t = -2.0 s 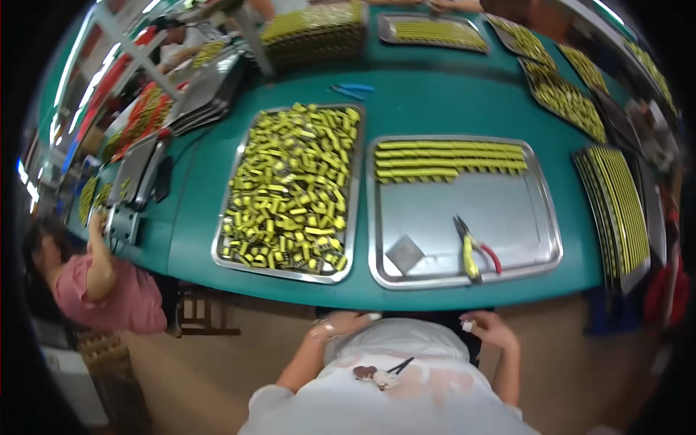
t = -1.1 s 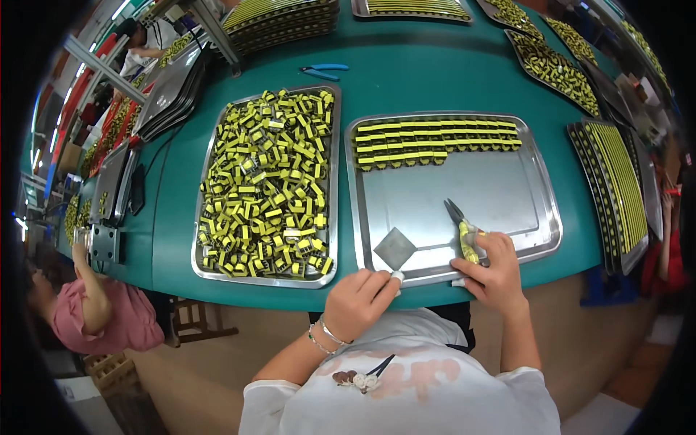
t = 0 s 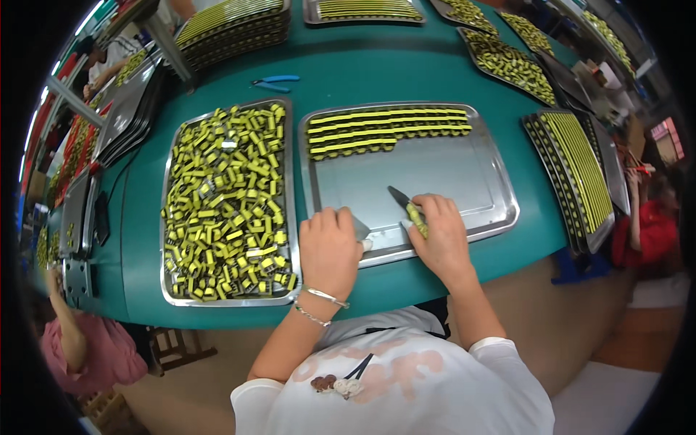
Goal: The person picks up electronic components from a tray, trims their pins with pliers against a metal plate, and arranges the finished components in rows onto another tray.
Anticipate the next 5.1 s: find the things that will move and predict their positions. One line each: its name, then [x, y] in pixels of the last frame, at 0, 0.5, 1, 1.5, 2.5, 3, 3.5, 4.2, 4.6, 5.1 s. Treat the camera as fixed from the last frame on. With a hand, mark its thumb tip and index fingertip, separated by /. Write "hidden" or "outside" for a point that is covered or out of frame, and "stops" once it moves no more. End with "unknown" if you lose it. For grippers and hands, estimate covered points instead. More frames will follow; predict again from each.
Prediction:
pliers with yellow and red handles: [412, 210] [427, 211] [409, 228] [405, 248] [362, 271] [408, 241] [393, 258] [370, 271] [354, 269] [353, 273]
small square gray metal plate: [357, 227] [361, 226] [317, 243] [338, 247] [328, 272] [267, 298] [252, 283] [230, 262] [261, 267] [249, 283]
small yellow and black transformer: hidden hidden hidden hidden hidden hidden hidden [252, 250] [293, 251] [266, 263]
left hand: [360, 243]/[347, 214] [361, 226]/[359, 214] [275, 217]/[338, 205] [310, 216]/[354, 210] [299, 245]/[344, 215] [249, 275]/[274, 260] [236, 264]/[221, 246] [244, 254]/[259, 233] [278, 258]/[293, 229] [263, 271]/[270, 245]
right hand: [414, 227]/[419, 202] [428, 217]/[428, 201] [395, 238]/[390, 225] [382, 261]/[371, 231] [340, 292]/[342, 270] [371, 255]/[372, 238] [360, 263]/[367, 251] [339, 284]/[341, 264] [334, 283]/[338, 262] [328, 287]/[332, 269]

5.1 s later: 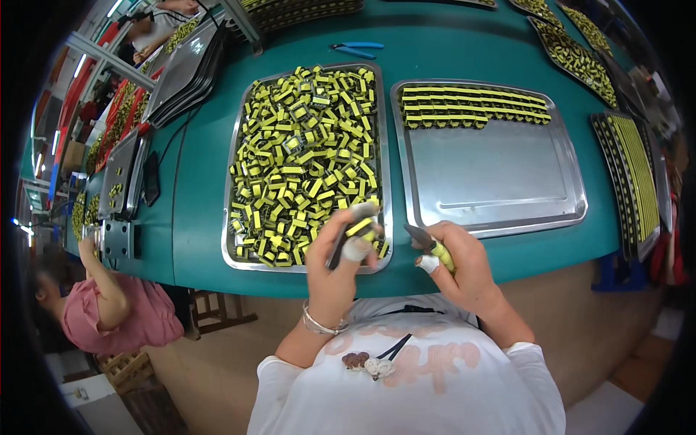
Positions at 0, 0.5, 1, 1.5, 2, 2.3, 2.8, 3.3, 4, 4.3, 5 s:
pliers with yellow and red handles: [435, 248] [398, 267] [399, 258] [401, 251] [396, 252] [390, 253] [407, 278] [502, 259] [474, 278] [469, 282] [452, 273]
small square gray metal plate: [337, 249] [270, 300] [284, 295] [286, 292] [288, 289] [275, 290] [303, 313] [398, 251] [375, 250] [378, 250] [383, 272]
small yellow and black transformer: [361, 228] [285, 291] [284, 278] [286, 271] [291, 270] [280, 273] [326, 307] [425, 240] [404, 239] [406, 243] [413, 260]
left hand: [363, 236]/[363, 210] [283, 288]/[293, 283] [273, 275]/[297, 272] [274, 268]/[297, 264] [278, 266]/[300, 262] [268, 267]/[290, 264] [329, 315]/[336, 295] [421, 247]/[429, 218] [387, 238]/[411, 223] [396, 244]/[412, 226] [421, 273]/[410, 239]
right hand: [420, 259]/[426, 241] [393, 281]/[382, 279] [393, 272]/[377, 267] [388, 262]/[378, 260] [386, 266]/[380, 269] [383, 270]/[375, 269] [401, 295]/[387, 289] [488, 272]/[479, 257] [454, 284]/[453, 271] [449, 290]/[451, 271] [441, 282]/[449, 260]

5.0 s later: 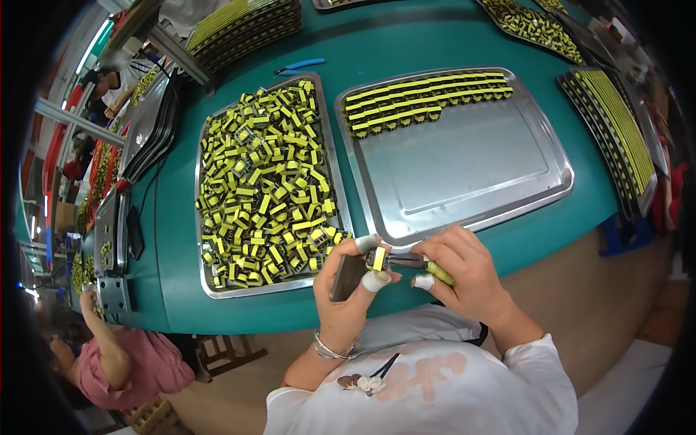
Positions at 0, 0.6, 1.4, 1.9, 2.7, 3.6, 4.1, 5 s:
pliers with yellow and red handles: [428, 265] [432, 266] [424, 272] [448, 256] [439, 227] [412, 258] [407, 261] [477, 167]
small square gray metal plate: [347, 277] [346, 284] [349, 287] [348, 276] [341, 247] [360, 253] [369, 246] [317, 271]
small yellow and black transformer: [377, 259] [375, 267] [376, 269] [382, 263] [414, 236] [376, 249] [377, 259] [457, 163]
left hand: [386, 270]/[372, 238] [384, 275]/[367, 246] [388, 279]/[370, 255] [371, 259]/[375, 235] [303, 235]/[338, 202] [312, 264]/[358, 184] [336, 250]/[386, 188] [322, 253]/[329, 228]
right hand: [419, 278]/[421, 251] [426, 277]/[429, 257] [422, 281]/[422, 263] [422, 268]/[421, 244] [414, 250]/[408, 224] [404, 267]/[385, 241] [398, 272]/[387, 247] [475, 176]/[467, 152]

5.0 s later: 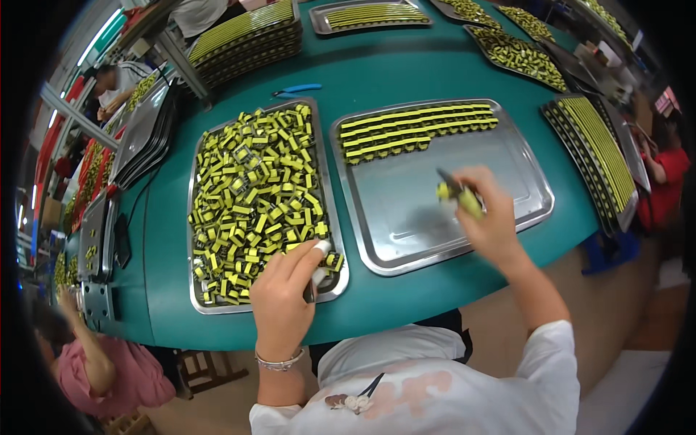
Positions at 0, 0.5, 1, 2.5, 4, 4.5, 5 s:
pliers with yellow and red handles: [462, 195] [439, 139] [434, 138] [414, 271] [409, 277] [420, 278] [399, 287]
small square gray metal plate: [310, 290] [318, 286] [311, 284] [324, 278] [331, 298] [342, 301] [340, 290]
small yellow and black transformer: [445, 191] [439, 146] hidden [435, 145] stops
small yellow and black transformer: hidden hidden hidden [359, 266] [360, 275] [397, 286] [370, 285]
left hand: [314, 274]/[322, 250] [308, 267]/[317, 249] [306, 267]/[313, 243] [351, 270]/[353, 244] [369, 287]/[351, 264] [359, 290]/[360, 264] [288, 297]/[336, 227]
right hand: [460, 203]/[454, 180] [444, 147]/[442, 131] [435, 147]/[438, 130] [415, 283]/[408, 260] [404, 285]/[406, 269] [398, 300]/[391, 270] [378, 297]/[373, 272]

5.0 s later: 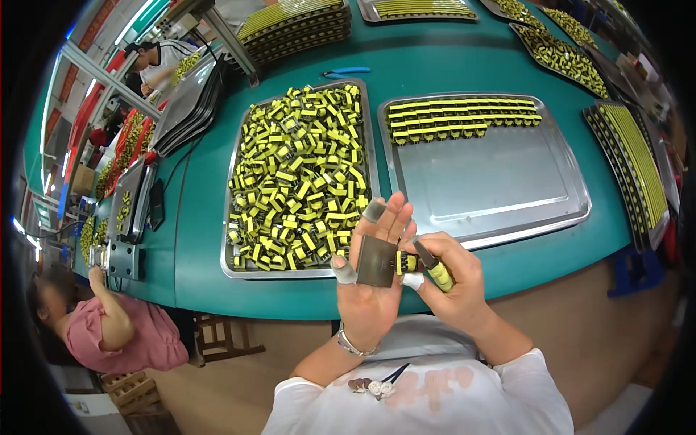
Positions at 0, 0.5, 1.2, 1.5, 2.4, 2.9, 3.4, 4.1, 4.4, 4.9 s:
pliers with yellow and red handles: [434, 268] [425, 279] [431, 280] [435, 287] [502, 129] [500, 127] [495, 146] [444, 258] [443, 261] [448, 253]
small square gray metal plate: [376, 261] [384, 266] [395, 271] [410, 263] [295, 267] [321, 265] [361, 265] [364, 265] [366, 273] [366, 273]
small yellow and black transformer: [406, 262] [400, 271] [408, 276] [444, 224] [497, 134] [493, 130] stops
small yellow and black transformer: hidden hidden hidden hidden hidden [338, 240] [388, 253] [396, 249] stops
left hand: [323, 259]/[379, 200] [340, 265]/[385, 200] [374, 287]/[401, 206] [397, 264]/[423, 223] [306, 247]/[289, 228] [326, 254]/[329, 227] [389, 264]/[382, 232] [397, 261]/[388, 234] [406, 267]/[389, 240] [404, 266]/[387, 242]
right hand: [412, 276]/[410, 249] [418, 282]/[405, 257] [420, 285]/[413, 267] [426, 288]/[409, 274] [504, 141]/[505, 123] [500, 136]/[501, 120] [495, 151]/[492, 133] [446, 271]/[440, 248] [443, 271]/[442, 252] [446, 267]/[447, 247]

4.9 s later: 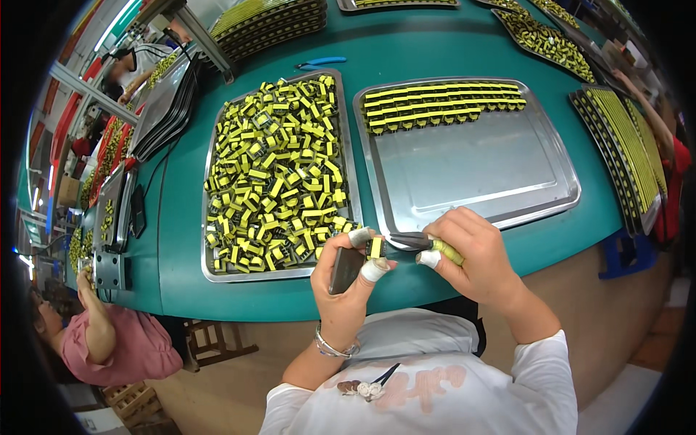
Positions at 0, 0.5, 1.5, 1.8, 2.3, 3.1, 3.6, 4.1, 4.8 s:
pliers with yellow and red handles: [433, 245] [433, 245] [411, 271] [406, 276] [405, 281] [410, 272] [410, 282] [436, 261] [428, 248]
small square gray metal plate: [346, 270] [348, 273] [345, 268] [347, 269] [360, 272] [363, 268] [362, 266] [354, 279] [358, 288]
small yellow and black transformer: [375, 248] [378, 250] [376, 265] [374, 267] [378, 272] [381, 269] [381, 275] [389, 261] [375, 262]
left hand: [385, 261]/[367, 236] [385, 263]/[370, 238] [281, 276]/[328, 197] [284, 278]/[333, 191] [313, 287]/[352, 195] [311, 273]/[365, 198] [361, 278]/[376, 230] [391, 270]/[379, 239] [353, 257]/[379, 239]
right hand: [432, 260]/[431, 239] [427, 258]/[431, 240] [392, 275]/[378, 251] [399, 280]/[375, 254] [401, 283]/[377, 257] [396, 283]/[382, 259] [402, 290]/[386, 265] [401, 278]/[401, 252] [433, 262]/[425, 239]

